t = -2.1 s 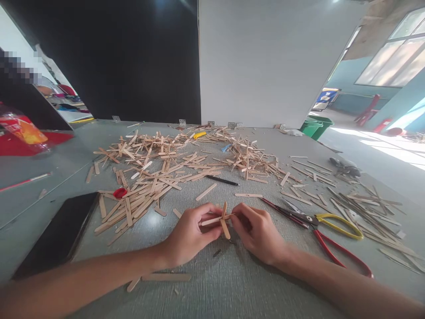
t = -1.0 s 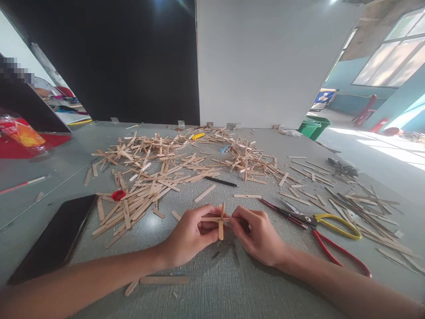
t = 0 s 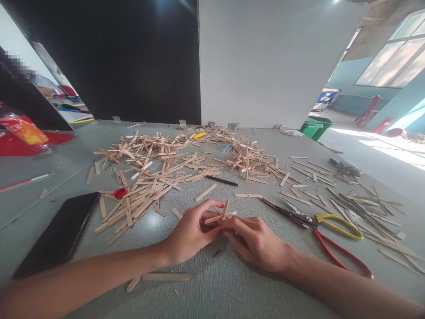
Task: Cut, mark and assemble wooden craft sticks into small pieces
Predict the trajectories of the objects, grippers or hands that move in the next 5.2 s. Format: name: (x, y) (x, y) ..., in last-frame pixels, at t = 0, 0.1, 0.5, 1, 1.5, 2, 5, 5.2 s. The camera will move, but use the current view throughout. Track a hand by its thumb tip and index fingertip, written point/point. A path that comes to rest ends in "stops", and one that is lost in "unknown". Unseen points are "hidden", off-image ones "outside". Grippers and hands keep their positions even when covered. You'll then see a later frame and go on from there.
crossed craft stick assembly: (222, 216) (223, 215) (225, 211) (222, 209) (222, 218) (220, 216) (215, 202) (214, 203)
left hand: (230, 228)/(228, 210) (230, 227)/(227, 209) (228, 217)/(221, 203) (225, 212)/(216, 190) (222, 215)/(227, 211) (222, 211)/(225, 217) (282, 266)/(321, 249) (249, 227)/(268, 204)
right hand: (227, 234)/(219, 234) (230, 229)/(222, 231) (233, 218)/(231, 220) (231, 219)/(226, 219) (234, 219)/(227, 219) (233, 218)/(224, 222) unknown

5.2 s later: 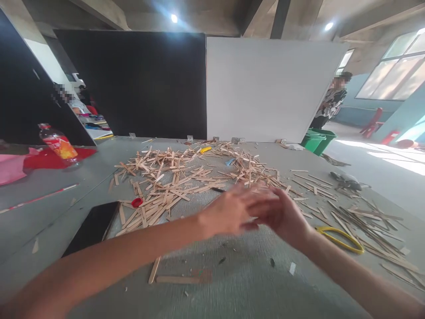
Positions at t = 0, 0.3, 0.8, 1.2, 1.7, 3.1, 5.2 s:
crossed craft stick assembly: (221, 212) (220, 214) (195, 186) hidden hidden hidden hidden
notched wooden craft stick: (251, 206) (251, 206) (250, 207) (250, 210) (211, 317) (191, 266) hidden
left hand: (253, 234)/(269, 214) (224, 206)/(225, 207) (199, 181)/(200, 182) (190, 266)/(227, 213) (191, 284)/(231, 215) (174, 203)/(192, 179) (183, 179)/(183, 173)
right hand: (270, 186)/(269, 201) (261, 191)/(259, 203) (265, 212)/(258, 216) (260, 211)/(254, 216) (226, 302)/(235, 318) (206, 272)/(208, 276) (228, 186)/(225, 190)

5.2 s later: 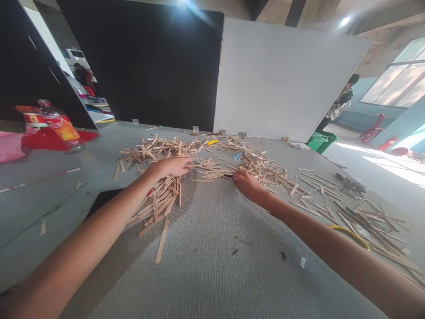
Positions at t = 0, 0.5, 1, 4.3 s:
black pen: (229, 175) (229, 175) (229, 175) (241, 189)
notched wooden craft stick: hidden hidden (276, 213) (245, 217)
left hand: (192, 169)/(192, 163) (212, 180)/(212, 173) unknown
right hand: (237, 180)/(234, 183) (237, 213)/(233, 215) (285, 210)/(271, 206) (260, 204)/(250, 209)

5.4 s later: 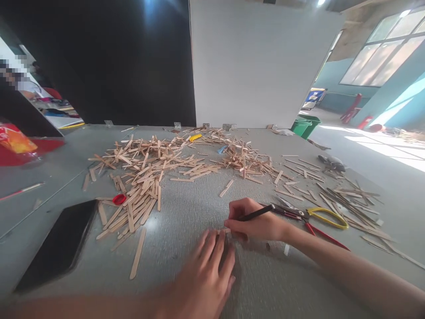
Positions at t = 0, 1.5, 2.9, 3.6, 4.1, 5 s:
black pen: (256, 214) (253, 215) (253, 215) (256, 203) (256, 203) (255, 214)
left hand: (237, 274)/(232, 246) (237, 278)/(234, 248) (234, 280)/(234, 249) (236, 279)/(234, 247) (232, 280)/(240, 247) (228, 277)/(232, 244)
right hand: (226, 227)/(236, 228) (223, 224)/(236, 231) (224, 224)/(236, 233) (228, 204)/(240, 214) (229, 204)/(240, 215) (223, 222)/(236, 228)

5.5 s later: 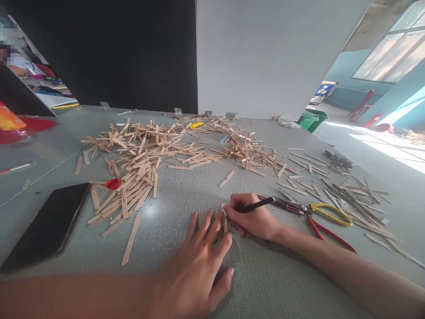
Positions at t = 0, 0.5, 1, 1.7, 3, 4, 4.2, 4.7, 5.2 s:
notched wooden craft stick: (225, 220) (225, 219) (224, 217) (225, 223) (229, 229) (230, 224) stops
left hand: (224, 267)/(230, 236) (225, 268)/(231, 236) (223, 266)/(231, 236) (207, 231)/(223, 220) (208, 240)/(232, 233) (217, 240)/(231, 237) (217, 240)/(232, 235) stops
right hand: (220, 211)/(234, 219) (222, 208)/(236, 218) (224, 200)/(236, 213) (226, 200)/(236, 208) (225, 206)/(238, 216) stops

